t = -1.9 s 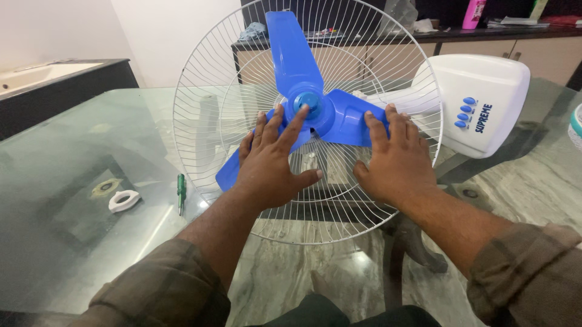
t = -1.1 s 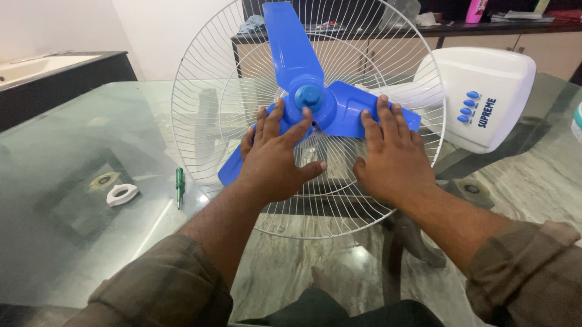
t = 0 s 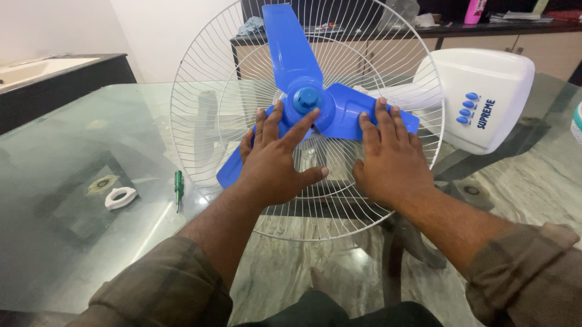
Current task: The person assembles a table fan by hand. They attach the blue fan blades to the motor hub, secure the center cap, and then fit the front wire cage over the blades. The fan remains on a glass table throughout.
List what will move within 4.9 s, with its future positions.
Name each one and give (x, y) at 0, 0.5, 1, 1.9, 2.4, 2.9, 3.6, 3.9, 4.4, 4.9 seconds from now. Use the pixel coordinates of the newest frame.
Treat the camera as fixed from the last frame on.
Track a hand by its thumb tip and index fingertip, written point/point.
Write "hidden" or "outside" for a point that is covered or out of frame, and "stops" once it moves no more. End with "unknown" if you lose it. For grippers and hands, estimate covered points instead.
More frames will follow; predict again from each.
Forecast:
left hand: (323, 177)/(313, 115) (326, 177)/(307, 106) (329, 177)/(303, 99) (325, 181)/(315, 127) (324, 183)/(314, 126) (321, 179)/(315, 123) (303, 163)/(282, 98) (296, 165)/(291, 92) (293, 162)/(293, 94) (287, 165)/(311, 120)
right hand: (361, 164)/(368, 113) (361, 164)/(367, 112) (360, 164)/(368, 112) (360, 164)/(368, 114) (360, 165)/(367, 114) (360, 164)/(368, 113) (363, 156)/(370, 109) (373, 149)/(379, 89) (374, 149)/(380, 96) (373, 147)/(380, 95)

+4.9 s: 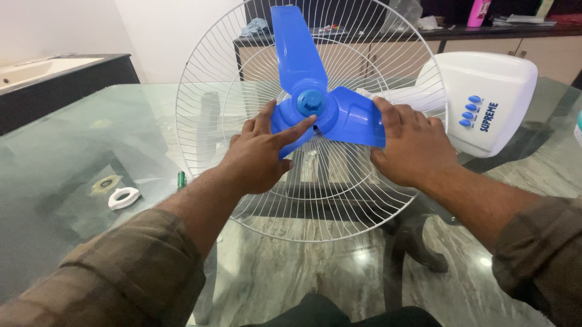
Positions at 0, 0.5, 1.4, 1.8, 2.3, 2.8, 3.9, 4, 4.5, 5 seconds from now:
left hand: (289, 167)/(313, 122) (286, 166)/(312, 124) (283, 164)/(304, 112) (284, 162)/(298, 99) (286, 161)/(297, 97) (286, 163)/(299, 100) (281, 165)/(306, 110) (279, 166)/(313, 124) (278, 165)/(313, 121) (270, 163)/(314, 123)

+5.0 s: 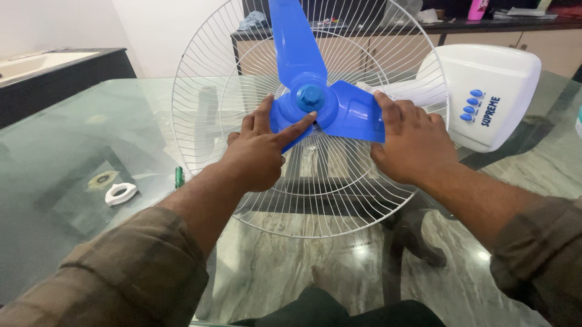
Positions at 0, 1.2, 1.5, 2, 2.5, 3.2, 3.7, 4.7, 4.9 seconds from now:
left hand: (269, 159)/(313, 118) (276, 162)/(303, 103) (272, 160)/(306, 107) (286, 176)/(303, 115) (285, 180)/(290, 127) (305, 138)/(303, 81) (293, 142)/(309, 109) (238, 182)/(178, 143) (225, 188)/(175, 162)
right hand: (374, 142)/(382, 91) (375, 145)/(383, 93) (375, 145)/(383, 94) (376, 150)/(383, 93) (376, 153)/(385, 98) (373, 157)/(382, 109) (369, 159)/(381, 109) (398, 155)/(453, 132) (425, 143)/(420, 139)

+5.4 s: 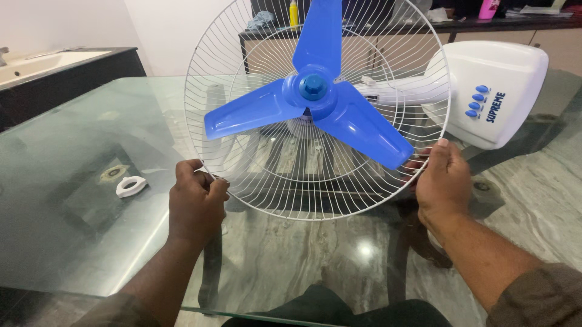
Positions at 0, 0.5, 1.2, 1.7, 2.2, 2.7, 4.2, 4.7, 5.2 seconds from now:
green screwdriver: (190, 172) (190, 172) (211, 186) (204, 211) stops
white plastic ring nut: (131, 186) (131, 186) (131, 186) (131, 186) (131, 186) (135, 181) (350, 178) (379, 172) (356, 180)
left hand: (221, 181)/(202, 167) (205, 181)/(189, 158) (196, 211)/(191, 201) (183, 231)/(182, 212) (158, 186)/(127, 162) (143, 178)/(128, 188) (236, 168)/(200, 142) (240, 174)/(212, 157) (271, 169)/(257, 153)
right hand: (443, 141)/(422, 152) (413, 144)/(450, 133) (367, 174)/(380, 169) (366, 178)/(377, 175) (366, 178)/(378, 178) (364, 177)/(377, 177) (363, 183)/(365, 178) (377, 169)/(387, 164) (353, 189)/(365, 169)

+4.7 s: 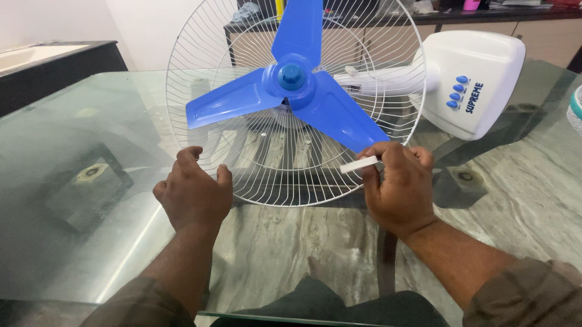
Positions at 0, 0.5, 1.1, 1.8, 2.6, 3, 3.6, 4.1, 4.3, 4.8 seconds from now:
white plastic ring nut: (360, 164) (338, 174) (250, 147) (95, 185) (86, 190) stops
teal-rimmed front wire cage: (576, 109) (576, 109) (576, 109) (576, 109) (576, 109) (579, 117) (580, 60) (568, 55) (569, 17) (321, 32)
white wire cage with perforated hub: hidden hidden hidden hidden (581, 98) outside outside (571, 50) (569, 16) (321, 20)
left hand: (223, 170)/(194, 153) (253, 164)/(238, 148) (246, 160)/(239, 152) (97, 189)/(72, 191) (169, 174)/(157, 173) (174, 173)/(158, 172) (167, 173)/(155, 169) (166, 149)/(155, 145) (182, 103)/(182, 103) (200, 84)/(194, 61)
right hand: (359, 162)/(369, 156) (336, 183)/(348, 162) (321, 195)/(337, 176) (323, 192)/(341, 190) unknown

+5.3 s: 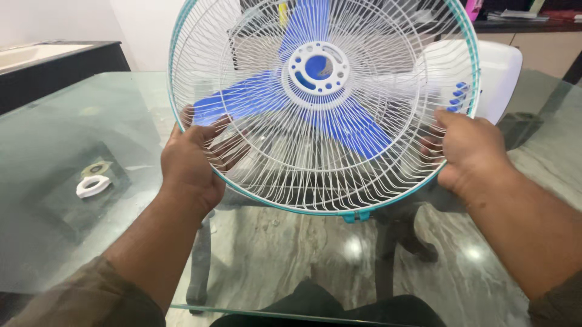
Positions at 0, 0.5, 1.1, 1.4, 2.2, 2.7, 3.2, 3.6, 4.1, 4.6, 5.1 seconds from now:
white wire cage with perforated hub: (318, 68) (316, 76) (314, 78) (313, 75) (327, 72) (504, 3) outside (572, 127) (564, 134) stops
left hand: (207, 126)/(202, 103) (179, 132)/(194, 118) (177, 140)/(193, 125) (169, 132)/(190, 115) (167, 132)/(197, 125) (177, 125)/(187, 126) (181, 120)/(187, 120) (179, 123)/(189, 123) (194, 150)/(206, 148) (197, 152)/(207, 148) (204, 155)/(203, 153)
right hand: (444, 101)/(442, 105) (469, 105)/(465, 114) (457, 109)/(475, 97) (454, 108)/(463, 94) (505, 72)/(508, 63) outside outside outside outside/(580, 206) (573, 166)/(565, 185) (401, 150)/(389, 153)

